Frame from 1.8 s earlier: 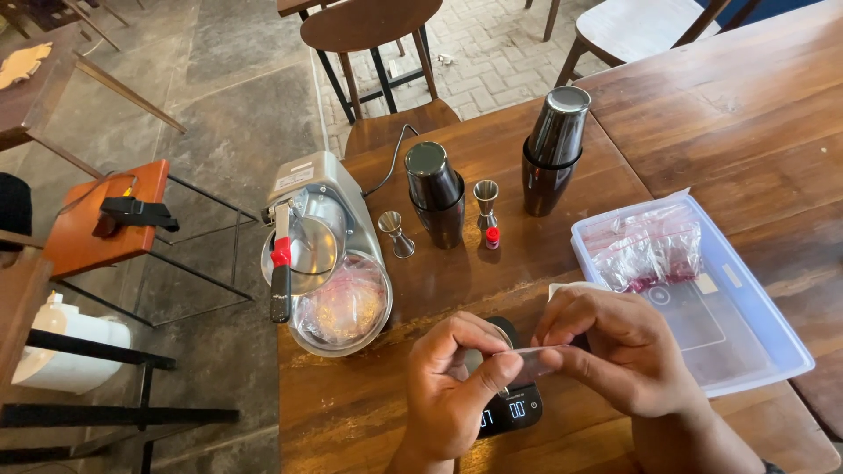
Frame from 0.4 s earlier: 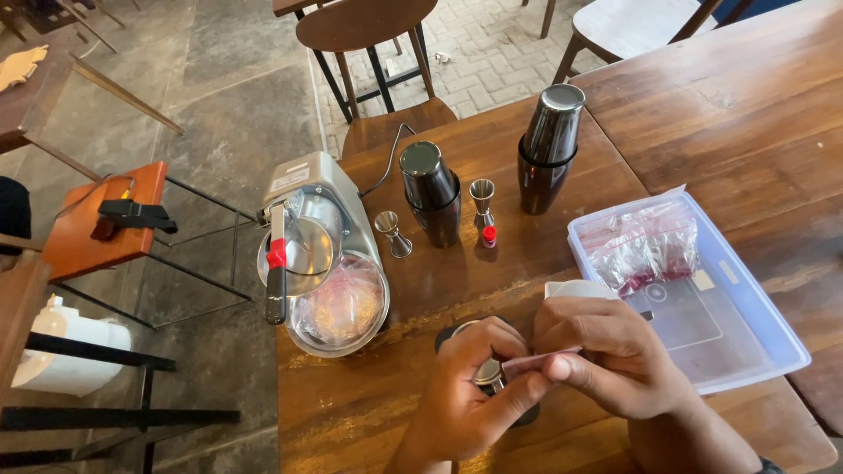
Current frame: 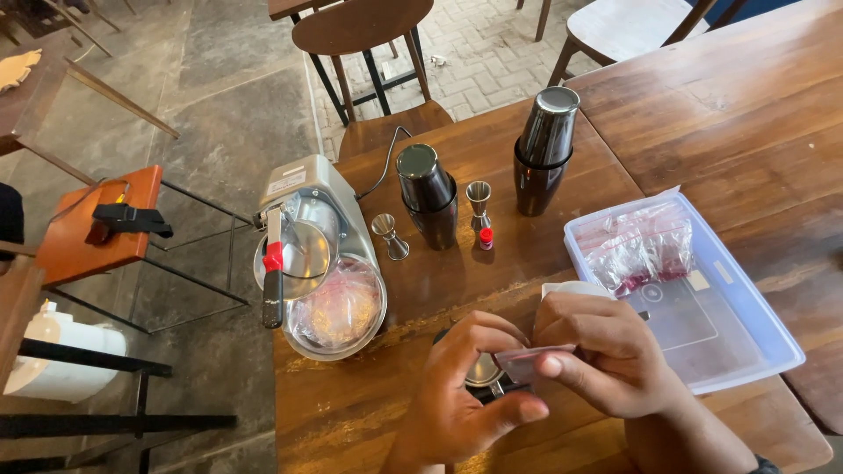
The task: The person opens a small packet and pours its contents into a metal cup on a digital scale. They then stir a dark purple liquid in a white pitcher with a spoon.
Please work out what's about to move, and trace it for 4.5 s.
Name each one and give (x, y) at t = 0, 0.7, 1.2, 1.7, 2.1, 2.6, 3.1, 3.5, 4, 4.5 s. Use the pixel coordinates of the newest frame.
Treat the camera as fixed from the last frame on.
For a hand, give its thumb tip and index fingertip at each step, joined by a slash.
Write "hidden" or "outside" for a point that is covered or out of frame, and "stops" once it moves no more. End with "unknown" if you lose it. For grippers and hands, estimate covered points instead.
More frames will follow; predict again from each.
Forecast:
small clear zip packet with purple liquid: (527, 363) (491, 351) (502, 358) (510, 356) (516, 353) (510, 348) (512, 347) (516, 344) (517, 339) (517, 349)
left hand: (541, 410)/(525, 360) (467, 335)/(475, 339) (472, 340)/(481, 339) (492, 353)/(491, 341) (522, 368)/(506, 340) (485, 345)/(493, 345) (525, 360)/(504, 349) (500, 346)/(503, 339) (531, 354)/(511, 327) (540, 383)/(515, 324)
right hand: (543, 362)/(550, 365) (520, 373)/(501, 330) (508, 373)/(516, 363) (528, 361)/(524, 345) (541, 346)/(541, 354) (524, 362)/(513, 323) (529, 347)/(532, 351) (531, 349)/(516, 313) (538, 336)/(538, 340) (538, 341)/(534, 341)

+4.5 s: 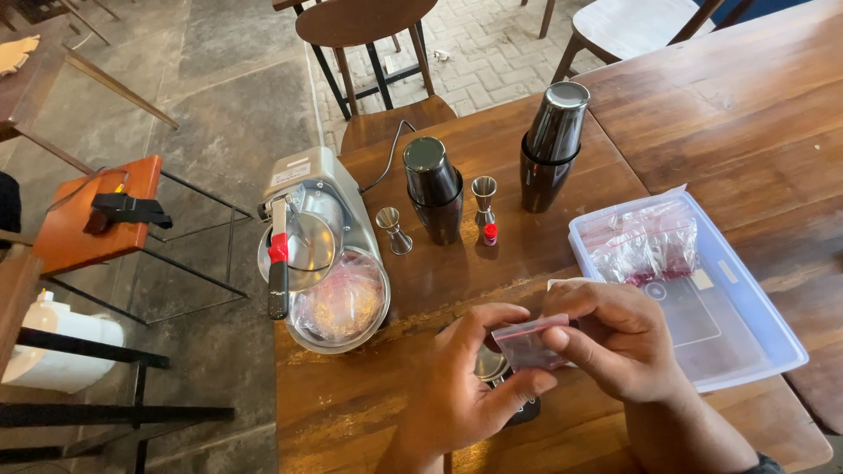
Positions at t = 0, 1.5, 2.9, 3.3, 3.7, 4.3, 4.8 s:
small clear zip packet with purple liquid: (528, 344) (517, 344) (525, 352) (519, 357) (505, 347) (524, 326) (529, 341)
left hand: (551, 378)/(525, 319) (521, 349)/(520, 348) (522, 350)/(516, 353) (502, 344)/(499, 334) (483, 340)/(478, 329) (520, 334)/(504, 301) (508, 332)/(511, 321)
right hand: (550, 336)/(545, 336) (541, 350)/(545, 347) (542, 351)/(546, 348) (543, 333)/(528, 324) (514, 358)/(549, 353) (528, 315)/(524, 306) (524, 327)/(519, 308)

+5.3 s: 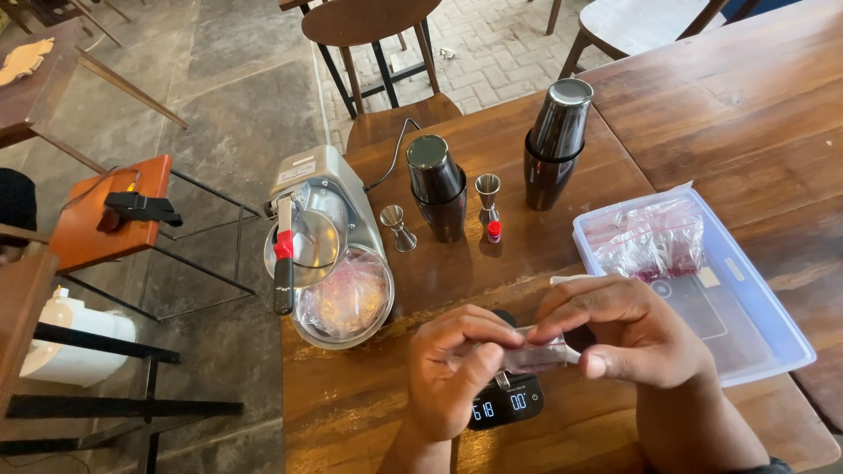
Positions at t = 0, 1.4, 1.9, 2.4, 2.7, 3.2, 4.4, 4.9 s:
small clear zip packet with purple liquid: (532, 352) (728, 393) (711, 305) (638, 280) (620, 271) (606, 257) stops
metal spoon: (645, 311) (645, 311) (645, 311) (645, 311) (645, 311) (645, 311) hidden (566, 326)
left hand: (500, 345)/(520, 345) (685, 410)/(668, 386) outside/(735, 449) outside outside outside (613, 390)/(614, 383) (624, 408)/(607, 374)
right hand: (588, 367)/(533, 344) (707, 398)/(689, 373) (698, 313)/(690, 308) (634, 282)/(622, 249) (615, 272)/(601, 257) (613, 245)/(600, 221) (555, 332)/(563, 339) (565, 312)/(556, 319)

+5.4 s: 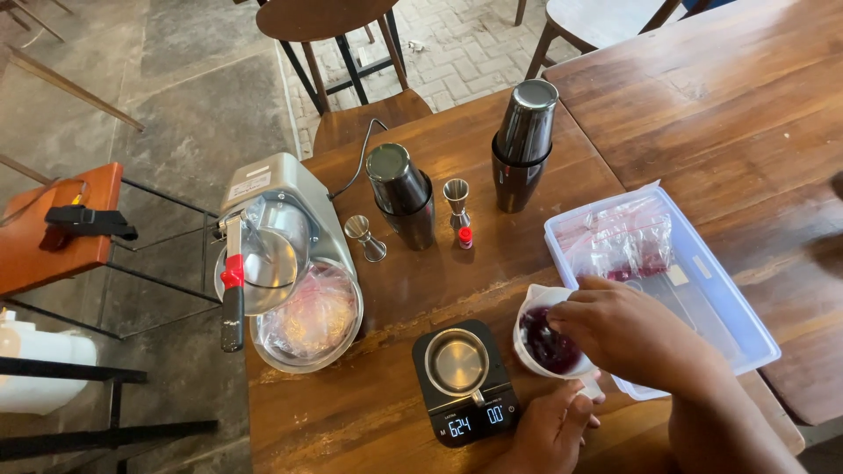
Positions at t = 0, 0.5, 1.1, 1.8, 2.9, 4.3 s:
metal spoon: (553, 340) (553, 344) (549, 346) (546, 345) (531, 350) (530, 346)
left hand: (585, 397)/(594, 386) (601, 413)/(594, 375) (608, 413)/(598, 379) (597, 405)/(587, 387) (579, 402)/(583, 399) (579, 400)/(588, 405)
right hand: (562, 324)/(586, 342) (565, 335)/(582, 354) (569, 332)/(582, 349) (550, 332)/(549, 338) (537, 358)/(558, 374) (527, 334)/(535, 345)

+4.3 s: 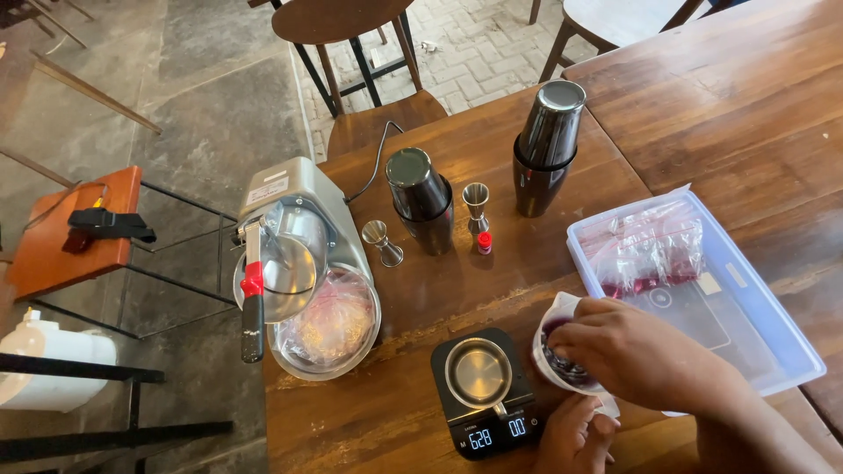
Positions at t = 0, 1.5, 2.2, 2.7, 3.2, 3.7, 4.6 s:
left hand: (610, 416)/(617, 420) (605, 415)/(619, 413) (602, 411)/(623, 429) (608, 411)/(622, 411) (603, 414)/(617, 416) (601, 412)/(609, 419) (604, 416)/(610, 400)
right hand: (558, 347)/(564, 359) (569, 343)/(574, 356) (586, 368)/(605, 386) (583, 369)/(592, 380) (580, 371)/(587, 383) (571, 364)/(585, 383) (569, 355)/(584, 369)

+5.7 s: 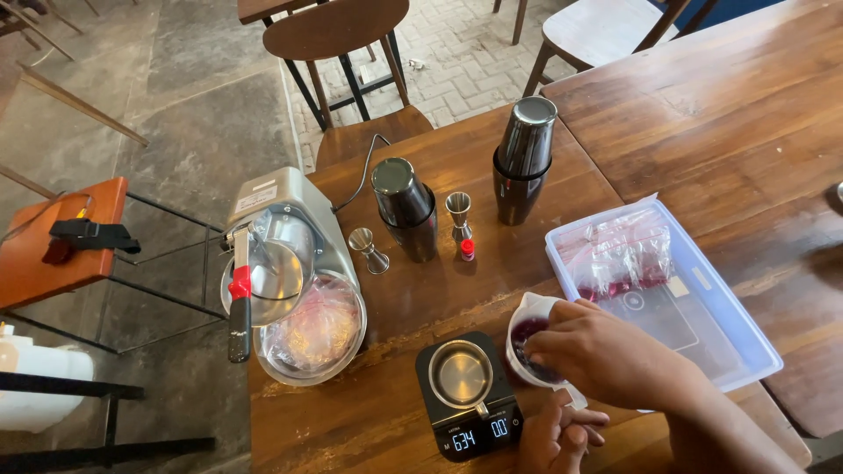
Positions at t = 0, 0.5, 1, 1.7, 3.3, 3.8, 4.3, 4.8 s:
metal spoon: (531, 357) (533, 350) (536, 346) (529, 357) (536, 343) (540, 345) (549, 358) (545, 352)
left hand: (576, 429)/(584, 391) (591, 438)/(584, 381) (593, 437)/(592, 391) (598, 459)/(579, 379) unknown
right hand: (534, 356)/(540, 365) (545, 346)/(553, 360) (556, 340)/(570, 357) (538, 358)/(547, 368) (542, 337)/(551, 346) (564, 346)/(565, 352) (555, 350)/(575, 368) (564, 359)/(576, 372)

